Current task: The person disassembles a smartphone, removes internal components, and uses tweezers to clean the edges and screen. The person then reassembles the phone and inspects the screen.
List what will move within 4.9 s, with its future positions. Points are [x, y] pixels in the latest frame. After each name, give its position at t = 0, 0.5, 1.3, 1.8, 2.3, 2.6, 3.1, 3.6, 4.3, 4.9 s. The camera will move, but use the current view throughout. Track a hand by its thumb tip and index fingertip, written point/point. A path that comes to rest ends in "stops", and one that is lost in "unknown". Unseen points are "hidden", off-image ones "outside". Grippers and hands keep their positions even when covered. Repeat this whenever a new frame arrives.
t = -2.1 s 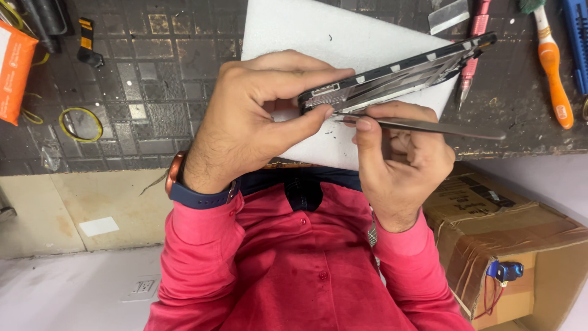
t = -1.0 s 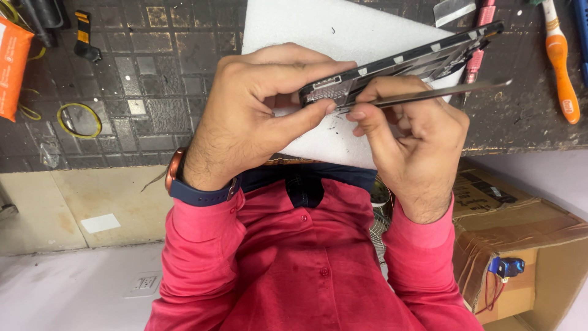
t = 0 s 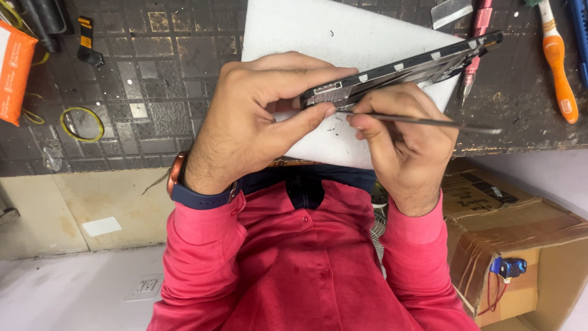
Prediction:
black smartphone screen and frame assembly: [401, 74] [398, 71] [399, 73] [398, 74] [395, 72] [396, 73] [396, 73] [391, 71] [378, 63] [380, 63]
long metal tweezers: [420, 120] [419, 111] [419, 112] [420, 105] [415, 116] [415, 115] [415, 112] [419, 108] [437, 113] [496, 115]
left hand: [326, 108]/[345, 67] [323, 108]/[340, 69] [326, 109]/[346, 67] [323, 110]/[343, 69] [322, 109]/[343, 68] [321, 109]/[341, 68] [323, 108]/[344, 66] [323, 101]/[337, 59] [332, 120]/[330, 22] [336, 123]/[330, 36]
right hand: [350, 113]/[364, 106] [353, 111]/[361, 109] [346, 105]/[355, 104] [351, 107]/[362, 109] [345, 110]/[358, 105] [349, 107]/[358, 102] [348, 106]/[356, 107] [349, 107]/[358, 107] [367, 110]/[371, 108] [432, 114]/[431, 103]

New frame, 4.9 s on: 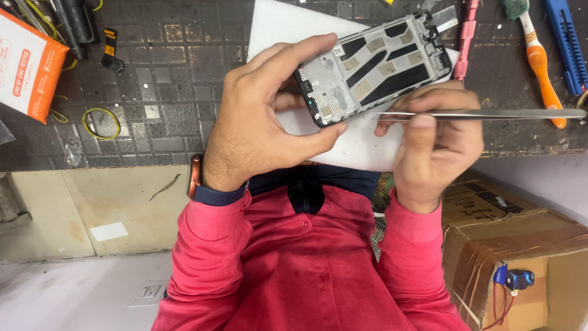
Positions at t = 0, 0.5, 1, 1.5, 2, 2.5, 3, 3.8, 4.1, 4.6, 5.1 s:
black smartphone screen and frame assembly: [373, 68] [376, 65] [343, 104] [361, 110] [356, 108] [356, 108] [355, 107] [354, 105] [356, 105] [354, 105] [359, 108]
long metal tweezers: [480, 114] [504, 105] [532, 137] [483, 148] [463, 161] [454, 169] [453, 177] [454, 169] [456, 163] [455, 154] [463, 159]
left hand: [334, 123]/[327, 45] [333, 101]/[321, 51] [284, 96]/[296, 76] [330, 97]/[308, 86] [328, 101]/[307, 90] [325, 102]/[304, 93] stops
right hand: [422, 113]/[422, 104] [457, 105]/[448, 105] [498, 136]/[498, 122] [440, 141]/[458, 128] [397, 138]/[430, 134] [383, 133]/[417, 134] [380, 127]/[416, 134] [375, 124]/[413, 138] [372, 130]/[406, 144] [411, 151]/[415, 130] [434, 162]/[463, 153]

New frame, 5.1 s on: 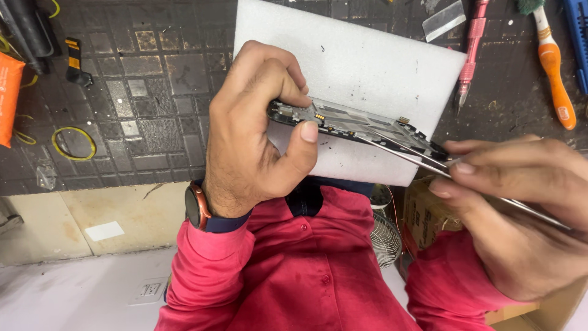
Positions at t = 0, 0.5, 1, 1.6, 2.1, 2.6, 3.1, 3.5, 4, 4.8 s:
black smartphone screen and frame assembly: [353, 126] [353, 129] [355, 127] [358, 130] [357, 134] [345, 123] [274, 163] [271, 175] [327, 174] [323, 169]
long metal tweezers: [469, 180] [464, 171] [464, 179] [461, 174] [474, 189] [575, 93] [546, 107] [576, 182] [467, 131] [468, 186]
left hand: [316, 121]/[291, 110] [316, 125]/[294, 111] [319, 122]/[294, 110] [319, 122]/[297, 110] [317, 128]/[295, 113] [283, 135]/[273, 121] [195, 185]/[215, 143] [153, 66]/[233, 107] [336, 78]/[343, 95] [327, 66]/[335, 94]
right hand: [436, 180]/[468, 175] [460, 206]/[437, 165] [442, 226]/[425, 166] [451, 182]/[434, 163] [458, 185]/[494, 177] [541, 133]/[561, 115] [526, 122]/[543, 111] [582, 208]/[575, 185] [452, 136]/[470, 105] [414, 198]/[447, 170]

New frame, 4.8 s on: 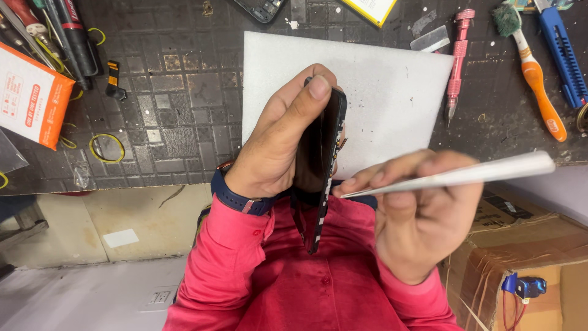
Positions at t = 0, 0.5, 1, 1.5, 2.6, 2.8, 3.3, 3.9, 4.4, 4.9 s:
long metal tweezers: [446, 178] [407, 255] [388, 258] [359, 248] [365, 245] [377, 251] [383, 252] [365, 254] [387, 256] [362, 241]
left hand: [320, 77]/[331, 102] [316, 76]/[330, 101] [316, 76]/[330, 93] [310, 71]/[328, 86] [337, 112]/[329, 97] [341, 114]/[330, 97] [339, 119]/[328, 99] [340, 115]/[327, 96] [341, 114]/[327, 97] [335, 110]/[326, 98]
right hand: [398, 190]/[428, 166] [359, 208]/[386, 210] [354, 209]/[373, 203] [343, 197]/[346, 208] [343, 192]/[344, 195] [351, 192]/[353, 198] [342, 196]/[357, 199] [343, 190]/[339, 193] [344, 188]/[346, 182] [335, 182]/[334, 186]

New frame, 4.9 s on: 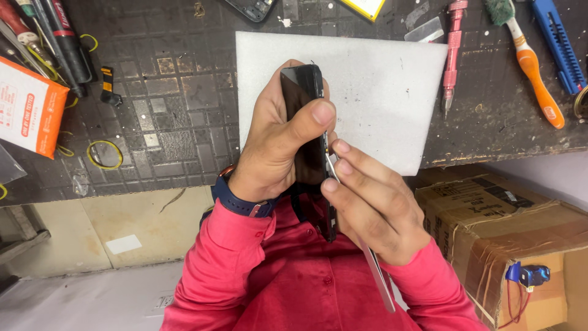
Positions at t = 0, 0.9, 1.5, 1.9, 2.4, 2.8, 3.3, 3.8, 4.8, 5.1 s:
black smartphone screen and frame assembly: [313, 154] [313, 152] [317, 154] [312, 156] [311, 159] [309, 160] [309, 159] [314, 159] [302, 162] [303, 162]
long metal tweezers: [360, 234] [360, 224] [379, 222] [360, 227] [368, 229] [362, 228] [357, 223] [455, 201] [393, 187] [393, 186]
left hand: [327, 105]/[318, 93] [324, 101]/[313, 93] [330, 105]/[317, 97] [323, 107]/[314, 98] [324, 108]/[315, 96] [319, 108]/[311, 98] [321, 108]/[312, 96] [331, 110]/[316, 96] [305, 103]/[303, 96] [307, 104]/[306, 97]
right hand: [331, 177]/[329, 182] [326, 172]/[329, 178] [339, 165]/[345, 174] [323, 171]/[325, 180] [327, 169]/[337, 182] [319, 174]/[330, 184] [315, 175]/[324, 181] [417, 186]/[403, 161] [347, 187]/[362, 162] [345, 184]/[360, 161]

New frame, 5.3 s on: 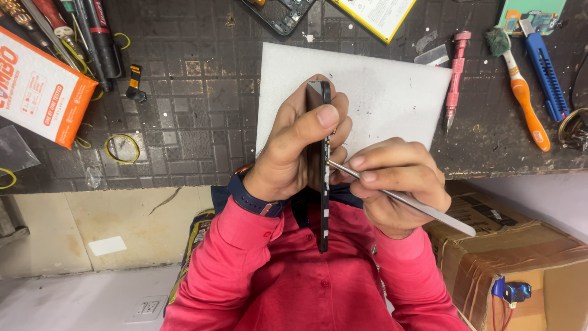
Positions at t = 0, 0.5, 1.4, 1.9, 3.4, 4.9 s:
long metal tweezers: [401, 197] [406, 192] [419, 183] [420, 180] [410, 173] [408, 168]
left hand: [331, 110]/[327, 105] [336, 113]/[331, 107] [338, 111]/[339, 107] stops
right hand: [347, 184]/[369, 173] [352, 173]/[374, 171] [376, 170]/[399, 162] [379, 165]/[401, 156] [367, 174]/[391, 152] [367, 161]/[390, 152]

